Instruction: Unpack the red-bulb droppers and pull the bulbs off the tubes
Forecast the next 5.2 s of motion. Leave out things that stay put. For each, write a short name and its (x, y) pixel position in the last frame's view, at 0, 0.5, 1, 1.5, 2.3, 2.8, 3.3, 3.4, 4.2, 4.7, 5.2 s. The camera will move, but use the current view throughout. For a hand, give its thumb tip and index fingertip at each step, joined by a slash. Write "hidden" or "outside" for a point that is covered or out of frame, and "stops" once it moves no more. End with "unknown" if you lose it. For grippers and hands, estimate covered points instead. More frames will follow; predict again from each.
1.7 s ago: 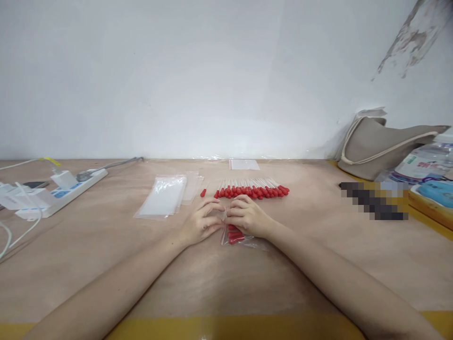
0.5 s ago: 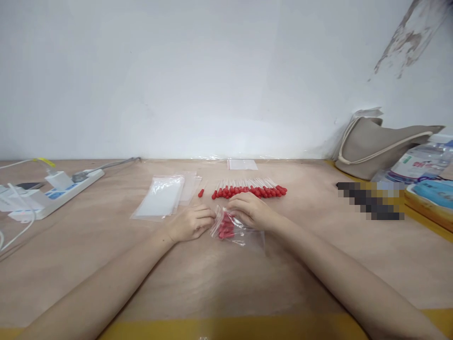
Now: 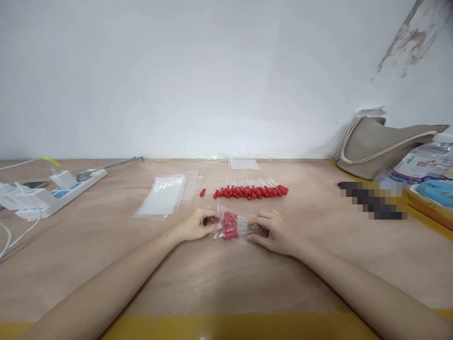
small bunch of red-bulb droppers: (231, 224) (232, 221) (229, 222) (224, 217) (211, 205) (201, 180) (210, 191) (210, 191) stops
left hand: (220, 225)/(223, 224) (229, 232)/(231, 222) (227, 229)/(232, 223) (227, 222)/(229, 218) (209, 208)/(210, 203) (199, 183)/(204, 180) (213, 197)/(213, 182) (213, 200)/(211, 182) (209, 195)/(207, 191) (231, 231)/(236, 211) (232, 235)/(241, 219)
right hand: (250, 237)/(249, 227) (250, 226)/(254, 223) (250, 225)/(254, 222) (250, 224)/(254, 220) (251, 224)/(253, 220) (251, 225)/(253, 221) (251, 225)/(252, 221) (251, 225)/(252, 221) (252, 225)/(251, 220) (252, 221)/(247, 213) (251, 219)/(246, 217)

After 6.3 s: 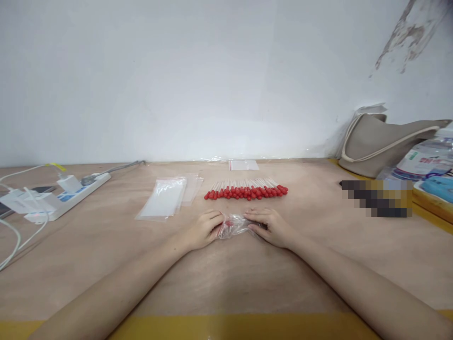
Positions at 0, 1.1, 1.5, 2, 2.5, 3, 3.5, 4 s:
red-bulb dropper: (227, 224) (214, 222) (203, 219) (200, 212) (184, 192) (216, 181) (210, 179) (212, 190)
red-bulb dropper: (224, 230) (211, 227) (201, 223) stops
left hand: (226, 226)/(230, 225) (215, 229)/(219, 224) (211, 229)/(216, 221) (206, 217)/(207, 212) (183, 187)/(180, 183) (217, 186)/(220, 188) (211, 183)/(214, 180) (221, 191)/(218, 184)

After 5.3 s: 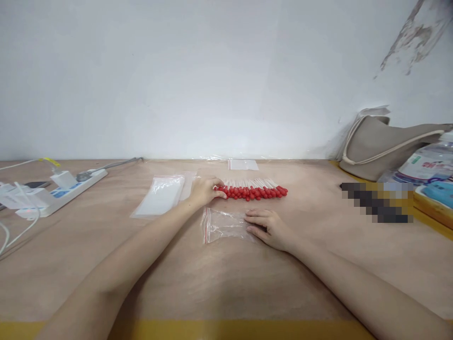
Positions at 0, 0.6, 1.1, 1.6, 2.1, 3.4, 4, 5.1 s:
clear zip bag: (226, 225) (229, 229) (223, 230) (186, 193) (159, 197) (151, 196) stops
red rubber bulb: hidden hidden hidden hidden hidden (211, 207) (219, 211) (220, 215)
left hand: (227, 194)/(223, 186) (216, 240)/(226, 223) (214, 225)/(213, 209) (175, 189)/(168, 189) (178, 195)/(178, 182) (208, 208)/(209, 204) (220, 216)/(223, 209) (219, 215)/(214, 223)
right hand: (249, 229)/(242, 220) (245, 232)/(239, 214) (245, 241)/(235, 218) (248, 232)/(242, 210) (248, 232)/(242, 214) (248, 219)/(247, 199) (227, 214)/(224, 212) (231, 215)/(226, 215)

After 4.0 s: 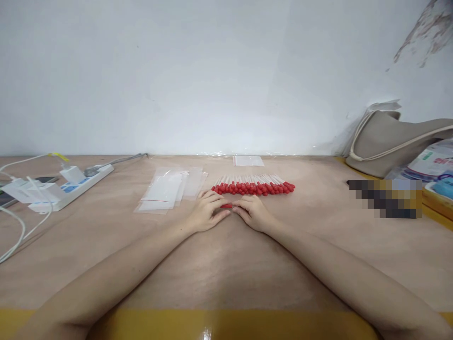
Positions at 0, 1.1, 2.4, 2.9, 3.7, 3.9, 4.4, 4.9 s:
red rubber bulb: (226, 206) (229, 210) (204, 187) (206, 190) (209, 196) stops
clear dropper tube: (236, 206) (238, 211) (241, 196) (228, 198) (229, 205) stops
red rubber bulb: hidden hidden hidden hidden (206, 180) (210, 188) (219, 205) (226, 210)
clear dropper tube: hidden hidden hidden hidden (212, 168) (222, 183) (232, 205) (233, 210)
left hand: (228, 210)/(230, 204) (227, 209)/(222, 217) (204, 191)/(208, 183) (207, 193)/(206, 189) (207, 178)/(203, 184) (209, 190)/(206, 192) (218, 208)/(219, 206) (228, 210)/(228, 209)
right hand: (234, 209)/(231, 207) (239, 210)/(234, 210) (248, 202)/(242, 198) (225, 212)/(229, 211) (230, 208)/(230, 196) (240, 203)/(243, 186) (237, 208)/(233, 196) (234, 211)/(232, 210)

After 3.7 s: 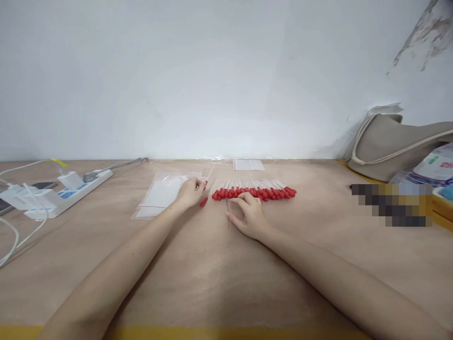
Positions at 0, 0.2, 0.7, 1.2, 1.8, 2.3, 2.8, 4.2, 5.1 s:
red rubber bulb: (205, 185) (209, 194) (219, 212) (225, 217) (224, 219) (207, 199) (203, 202) hidden hidden
clear dropper tube: (211, 173) (221, 189) (232, 212) (233, 217) (232, 219) (237, 203) (234, 207) (232, 214) (232, 214)
red rubber bulb: hidden hidden hidden hidden hidden hidden hidden (211, 187) (222, 212)
clear dropper tube: hidden hidden hidden hidden hidden hidden hidden (224, 182) (232, 213)
left hand: (206, 183)/(203, 189) (208, 196)/(205, 198) (217, 215)/(218, 213) (228, 217)/(228, 216) (226, 219)/(223, 222) (205, 202)/(210, 201) (201, 195)/(201, 191) (210, 189)/(212, 186) (227, 213)/(227, 212)
right hand: (229, 214)/(230, 202) (240, 210)/(243, 192) (237, 215)/(233, 202) (234, 218)/(232, 217) (236, 220)/(234, 220) (246, 210)/(238, 202) (237, 208)/(234, 210) (244, 203)/(246, 190) (234, 216)/(232, 213)

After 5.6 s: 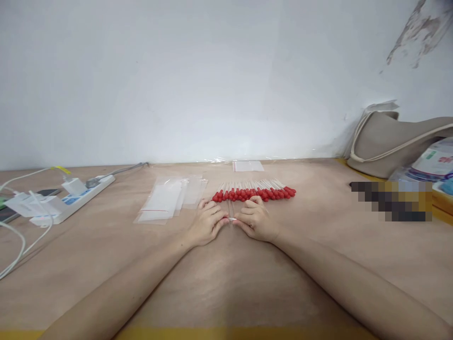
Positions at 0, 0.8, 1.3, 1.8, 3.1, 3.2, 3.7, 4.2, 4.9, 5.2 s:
red rubber bulb: (225, 219) (201, 205) (193, 199) (199, 205) hidden hidden hidden (197, 206) stops
clear dropper tube: (233, 220) (234, 213) (237, 208) (235, 213) stops
red rubber bulb: hidden hidden hidden hidden (215, 185) (216, 193) (220, 211) (226, 217) (224, 222) (220, 223)
clear dropper tube: hidden hidden hidden hidden (222, 173) (229, 187) (233, 212) (233, 217) (232, 223) (229, 224)
left hand: (228, 219)/(227, 221) (200, 205)/(205, 210) (201, 199)/(197, 194) (199, 200)/(198, 199) (214, 190)/(213, 185) (214, 198)/(214, 191) (213, 215)/(218, 207) (228, 218)/(229, 216) (224, 220)/(222, 228) (217, 218)/(215, 228)
right hand: (234, 222)/(237, 222) (243, 215)/(239, 212) (242, 211)/(239, 211) (230, 224)/(234, 212) (236, 218)/(235, 199) (239, 211)/(241, 190) (237, 215)/(233, 210) (235, 218)/(234, 220) (237, 224)/(232, 222) (242, 223)/(231, 221)

